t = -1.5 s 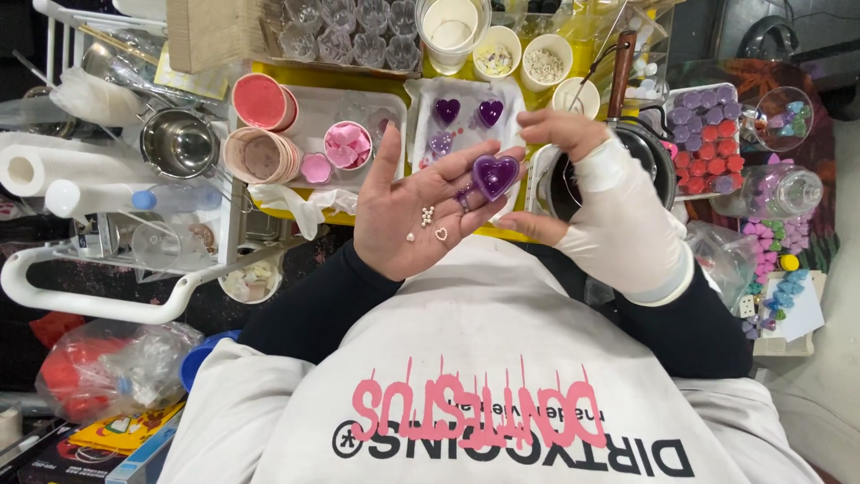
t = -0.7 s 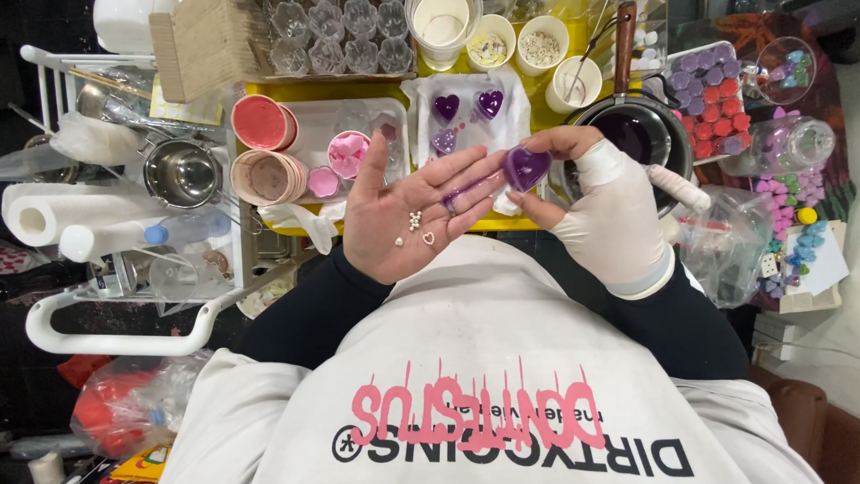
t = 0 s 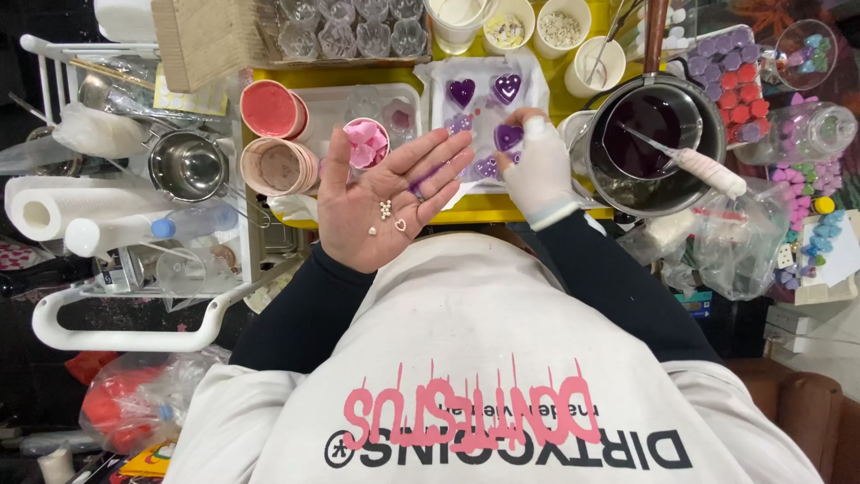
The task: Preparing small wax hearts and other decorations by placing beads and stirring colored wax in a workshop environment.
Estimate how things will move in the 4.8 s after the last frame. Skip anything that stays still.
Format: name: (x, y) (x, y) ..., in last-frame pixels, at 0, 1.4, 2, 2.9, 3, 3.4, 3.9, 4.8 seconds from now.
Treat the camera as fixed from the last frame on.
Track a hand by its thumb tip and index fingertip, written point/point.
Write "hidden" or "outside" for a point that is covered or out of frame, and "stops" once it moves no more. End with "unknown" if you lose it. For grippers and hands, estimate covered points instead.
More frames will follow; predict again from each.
purple wax heart in mold: (508, 137) (485, 117) stops
small white pearl beads: (387, 216) (410, 193) (408, 185) (344, 215) (327, 221) (318, 235) (388, 207) (526, 167)
left hand: (330, 128)/(447, 131) (357, 108)/(465, 109) (350, 108)/(456, 96) (268, 147)/(368, 113) (250, 159)/(347, 118) (235, 178)/(336, 135) (319, 117)/(442, 108) (508, 67)/(599, 87)
right hand: (496, 155)/(511, 121) (489, 190)/(493, 179) (429, 213)/(415, 204) (433, 210)/(430, 200) (426, 215)/(407, 206) (409, 203)/(401, 200) (457, 225)/(453, 209) (630, 193)/(672, 168)

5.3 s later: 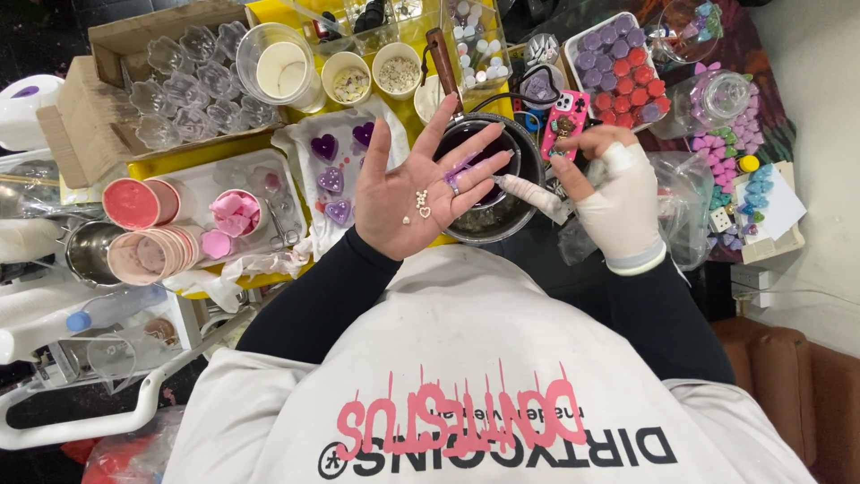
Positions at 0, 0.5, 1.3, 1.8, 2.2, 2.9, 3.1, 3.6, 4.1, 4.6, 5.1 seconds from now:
metal spoon with wrapped handle: (517, 187) (517, 187) (522, 178) (530, 184) (530, 184) (530, 184) (530, 184) (514, 179) (548, 169) (564, 173) (566, 178)
small white pearl beads: (419, 207) (421, 208) (423, 207) (424, 209) (428, 213) (428, 212) (423, 210) (403, 205) (399, 204) (396, 203) (405, 208)
left hand: (377, 117)/(456, 94) (377, 119)/(451, 93) (382, 114)/(455, 88) (385, 113)/(460, 90) (386, 115)/(469, 96) (380, 116)/(459, 91) (374, 115)/(453, 91) (345, 113)/(429, 84) (340, 113)/(425, 83) (336, 112)/(423, 84) (351, 112)/(438, 86)
right hand: (553, 163)/(567, 146) (520, 152)/(534, 136) (527, 192)/(545, 176) (581, 145)/(590, 145) (465, 176)/(465, 116) (475, 157)/(476, 66) (561, 159)/(562, 140) (533, 210)/(553, 164) (571, 175)/(571, 156) (602, 180)/(596, 174) (604, 181)/(598, 173)

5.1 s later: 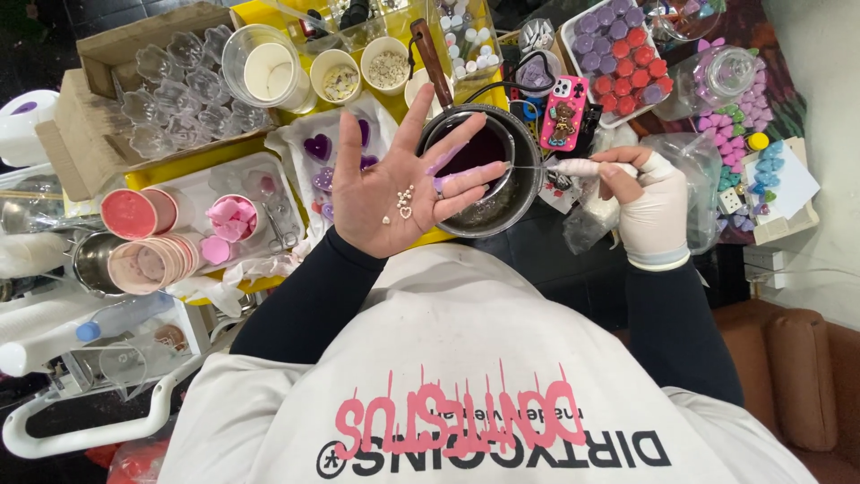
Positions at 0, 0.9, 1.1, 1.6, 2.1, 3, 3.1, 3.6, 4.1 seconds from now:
metal spoon with wrapped handle: (567, 167) (567, 160) (568, 166) (595, 166) (619, 182) (522, 256) (522, 254) (600, 237) (595, 178)
right hand: (607, 168)/(600, 160) (620, 142)/(602, 151) (614, 145)/(599, 156) (628, 169)/(640, 154) (656, 206)/(676, 195) (537, 284)/(548, 290) (536, 286)/(548, 292) (602, 260)/(626, 273) (624, 195)/(636, 195)

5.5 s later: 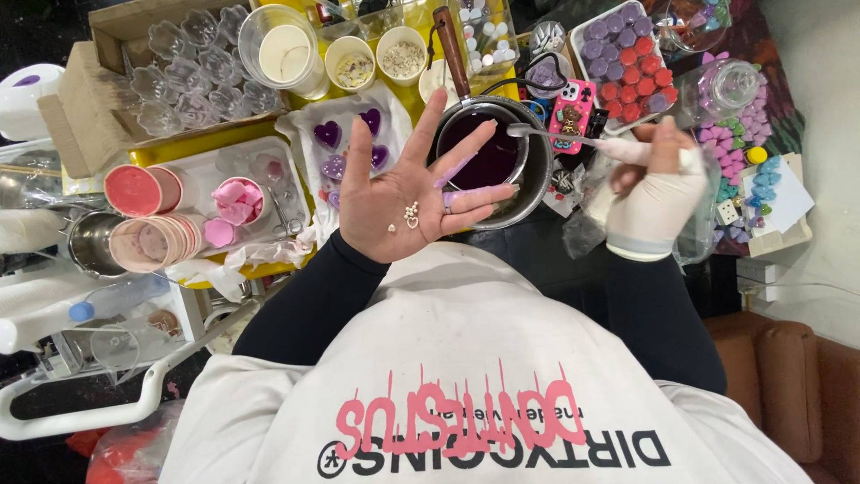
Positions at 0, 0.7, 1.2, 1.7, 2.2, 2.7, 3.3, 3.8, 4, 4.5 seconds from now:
metal spoon with wrapped handle: (607, 145) (595, 162) (599, 148) (545, 133) (535, 133) (523, 128) stops
small white pearl beads: (408, 216) (383, 218) (392, 223) (384, 223) (380, 222) (401, 217) (412, 218) (416, 216) (412, 215) (372, 211)
left hand: (353, 117)/(440, 89) (318, 126)/(398, 90) (327, 127)/(413, 92) (317, 130)/(401, 93) (311, 128)/(399, 92) (343, 112)/(438, 87) (351, 109)/(452, 80) (358, 109)/(454, 79) (352, 108)/(447, 77) (296, 116)/(383, 74)
right hand: (671, 123)/(645, 136) (629, 158)/(630, 158) (646, 133)/(635, 141) (565, 137)/(578, 120) (570, 137)/(583, 101) (505, 163)/(492, 142) (463, 194)/(447, 177) (469, 198)/(459, 175) (481, 191)/(472, 165) (504, 225)/(510, 149)

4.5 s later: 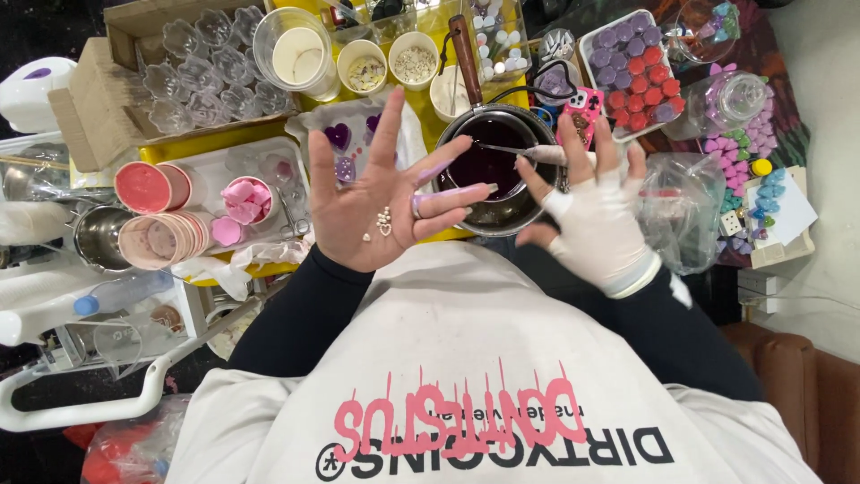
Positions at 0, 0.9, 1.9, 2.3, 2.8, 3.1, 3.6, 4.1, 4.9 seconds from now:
small white pearl beads: (382, 225) (383, 227) (427, 236) (433, 231) (397, 221) (390, 219) (386, 223) stops
left hand: (309, 130)/(396, 90) (312, 130)/(403, 94) (372, 127)/(473, 104) (382, 125)/(475, 102) (336, 125)/(423, 92) (321, 122)/(407, 86) (318, 128)/(406, 91) stops
right hand: (511, 238)/(518, 163) (506, 239)/(523, 163) (477, 205)/(479, 179) (483, 197)/(489, 181) (521, 177)/(541, 160) (505, 190)/(508, 179) (501, 181)/(515, 167) (499, 214)/(513, 169) (519, 195)/(621, 114)

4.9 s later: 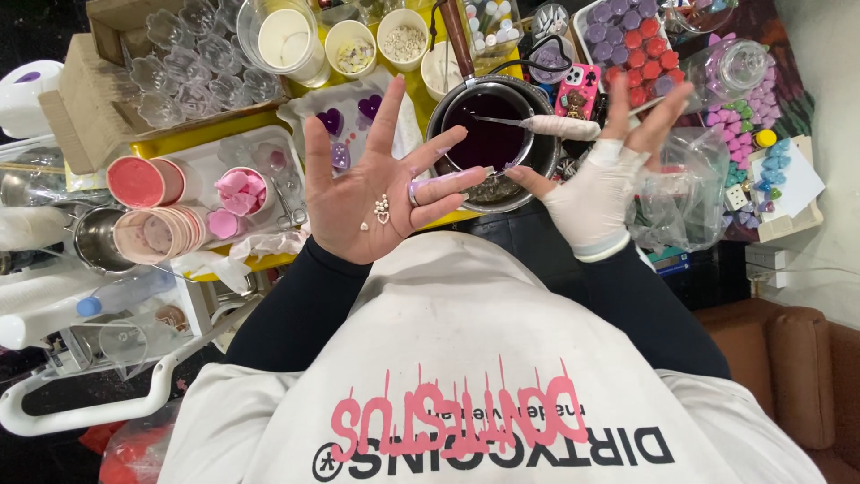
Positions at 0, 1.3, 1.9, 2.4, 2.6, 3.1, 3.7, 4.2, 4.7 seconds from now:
right hand: (519, 180)/(622, 90) (516, 170)/(532, 132) (561, 180)/(666, 85) (520, 164)/(524, 152) (519, 165)/(519, 157) (491, 210)/(499, 159) (520, 191)/(556, 122) (496, 167)/(607, 39) (490, 179)/(593, 45)

